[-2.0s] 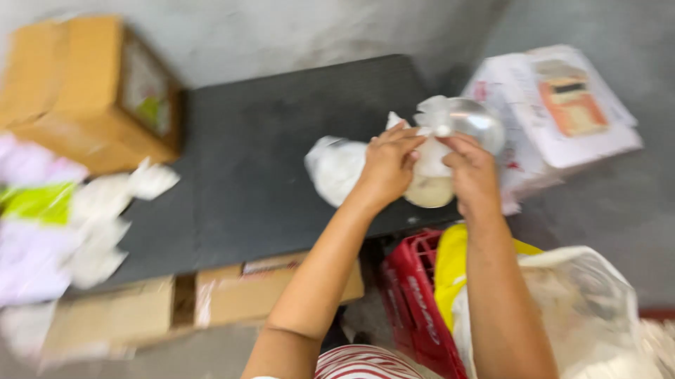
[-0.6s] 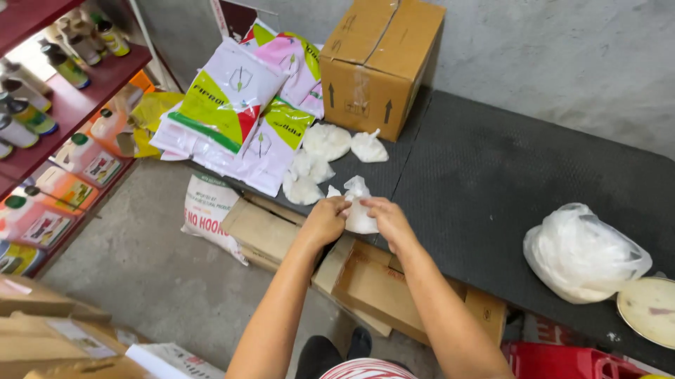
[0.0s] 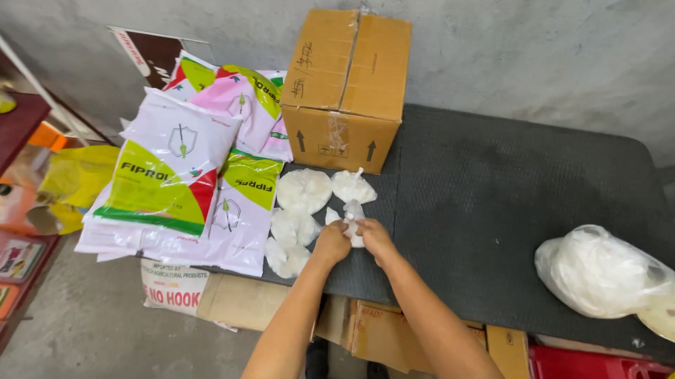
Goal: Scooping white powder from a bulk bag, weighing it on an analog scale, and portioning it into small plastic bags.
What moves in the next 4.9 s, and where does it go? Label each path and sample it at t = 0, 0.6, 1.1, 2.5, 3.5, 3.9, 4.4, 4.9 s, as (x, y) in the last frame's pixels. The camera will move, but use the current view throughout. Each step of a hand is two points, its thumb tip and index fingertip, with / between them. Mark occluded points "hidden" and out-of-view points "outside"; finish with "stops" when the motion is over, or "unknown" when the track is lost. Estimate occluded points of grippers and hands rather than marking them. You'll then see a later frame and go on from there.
small tied bag of white powder: (353, 226) (350, 207) (337, 201) (337, 201) (337, 201) (337, 201) (337, 201) hidden
large clear bag with white contents: (601, 273) (601, 273) (601, 273) (615, 256) outside (588, 258) (568, 249) (568, 249)
left hand: (347, 234)/(346, 223) (348, 218)/(341, 193) (442, 254)/(445, 223) outside outside (583, 270)/(573, 262) outside outside
right hand: (359, 231)/(355, 221) (352, 210)/(359, 198) (467, 256)/(476, 243) outside outside outside outside outside

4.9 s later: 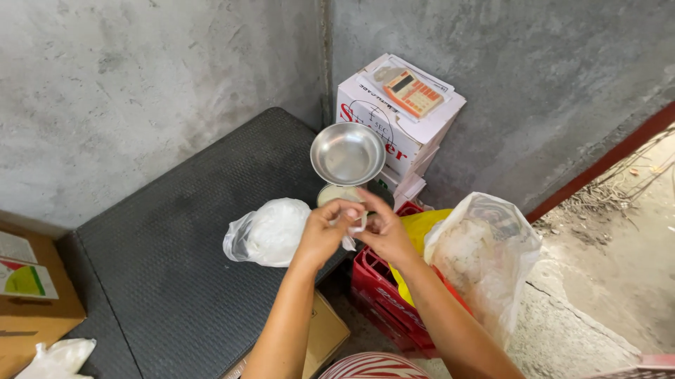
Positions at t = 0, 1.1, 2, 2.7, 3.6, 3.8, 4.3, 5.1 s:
small thin translucent plastic bag: (354, 226) (454, 214) (507, 259) (490, 247) (359, 139) (350, 136) stops
left hand: (352, 211)/(358, 208) (419, 211)/(438, 200) (497, 246)/(483, 227) (465, 228)/(469, 220) (323, 149)/(329, 136) (319, 147)/(325, 131) (332, 151)/(332, 130) (336, 154)/(339, 125)
right hand: (351, 231)/(357, 196) (492, 232)/(484, 228) (542, 243)/(537, 242) (538, 236)/(524, 241) (393, 148)/(388, 125) (379, 146)/(375, 119) (369, 132)/(364, 114) (354, 154)/(345, 152)

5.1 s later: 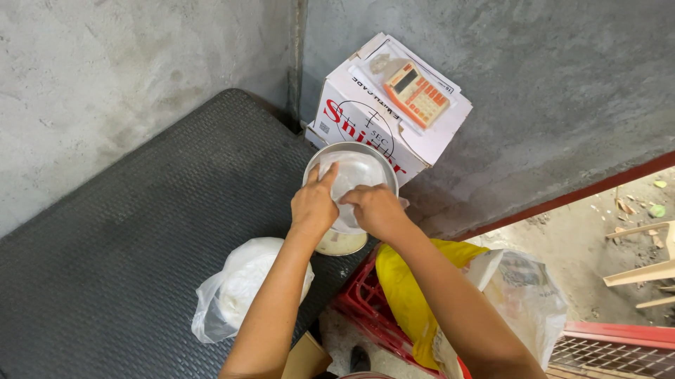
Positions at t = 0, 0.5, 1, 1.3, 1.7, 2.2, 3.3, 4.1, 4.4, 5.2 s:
small thin translucent plastic bag: (352, 184) (364, 179) (367, 183) (359, 181) (357, 183) (351, 184) (340, 209) stops
red plastic scoop: (462, 372) (462, 372) (462, 372) (462, 372) (462, 372) hidden (458, 373) (501, 340) (490, 332) (474, 353)
left hand: (329, 202)/(333, 163) (347, 207)/(350, 189) (331, 188)/(329, 184) (358, 207)/(361, 191) (342, 208)/(340, 198) (353, 211)/(355, 207) (446, 333)/(432, 307) (440, 328)/(433, 314) (433, 326)/(430, 307) (441, 331)/(435, 311)
right hand: (354, 208)/(342, 203) (348, 222)/(339, 193) (359, 228)/(348, 194) (362, 232)/(357, 197) (360, 231)/(368, 206) (374, 218)/(364, 206) outside/(471, 368) (460, 324)/(458, 321) (478, 343)/(476, 340) (475, 376)/(482, 369)

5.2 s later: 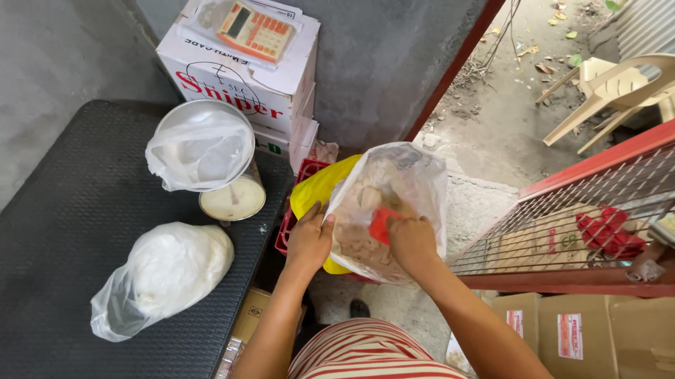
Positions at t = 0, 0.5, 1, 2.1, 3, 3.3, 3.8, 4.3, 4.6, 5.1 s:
small thin translucent plastic bag: (196, 152) (196, 152) (196, 152) (196, 152) (193, 139) (184, 144) (186, 142) (176, 138) (188, 139) (188, 139)
red plastic scoop: (384, 224) (379, 208) (368, 206) (409, 226) (233, 157) (206, 141) (187, 123) (208, 119) (312, 149) (392, 215)
left hand: (330, 215)/(327, 202) (332, 215)/(329, 202) (334, 216)/(329, 205) (317, 208)/(304, 188) (181, 168)/(166, 154) (162, 165)/(148, 135) (169, 162)/(151, 129) (166, 166)/(129, 137) (246, 188)/(218, 161) (329, 222)/(308, 201)
right hand: (391, 242)/(395, 234) (392, 220)/(389, 218) (376, 219)/(378, 212) (427, 237)/(432, 230) (242, 153)/(252, 140) (213, 139)/(214, 123) (195, 113)/(199, 114) (227, 125)/(235, 110) (333, 155)/(337, 157) (411, 225)/(418, 221)

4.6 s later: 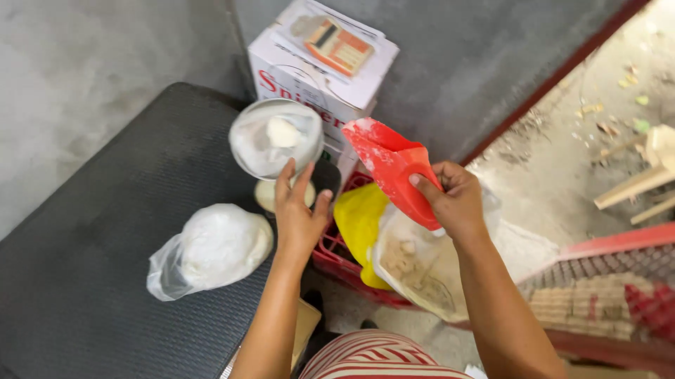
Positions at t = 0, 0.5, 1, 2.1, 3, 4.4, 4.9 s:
small thin translucent plastic bag: (274, 138) (274, 138) (274, 138) (274, 138) (259, 141) (268, 141) (268, 141)
red plastic scoop: (395, 168) (455, 246) (406, 256) (423, 252) (337, 159) (347, 149) (445, 190)
left hand: (326, 193)/(308, 163) (389, 241)/(372, 216) (385, 240)/(380, 224) (386, 241)/(380, 221) (274, 177)/(255, 151) (290, 192)/(250, 179) (363, 222)/(334, 188)
right hand: (415, 177)/(418, 180) (472, 260)/(479, 258) (419, 268)/(420, 260) (435, 264)/(440, 257) (356, 164)/(364, 149) (365, 156)/(372, 155) (468, 201)/(470, 199)

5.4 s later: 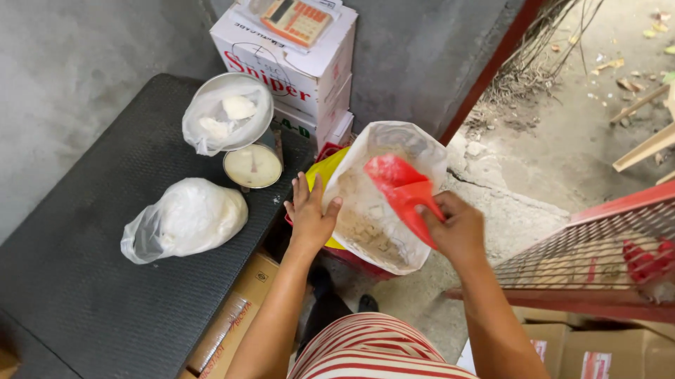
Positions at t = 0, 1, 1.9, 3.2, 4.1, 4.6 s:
red plastic scoop: (405, 194) (380, 204) (382, 203) (237, 121) (218, 92) (361, 157)
left hand: (340, 202)/(318, 176) (342, 206)/(341, 191) (338, 205)/(336, 188) (223, 161)/(199, 140) (194, 154)/(158, 131) (274, 178)/(247, 149)
right hand: (425, 206)/(432, 209) (391, 211)/(393, 209) (397, 217)/(404, 208) (243, 118)/(243, 101) (235, 94)/(237, 78) (382, 161)/(386, 164)

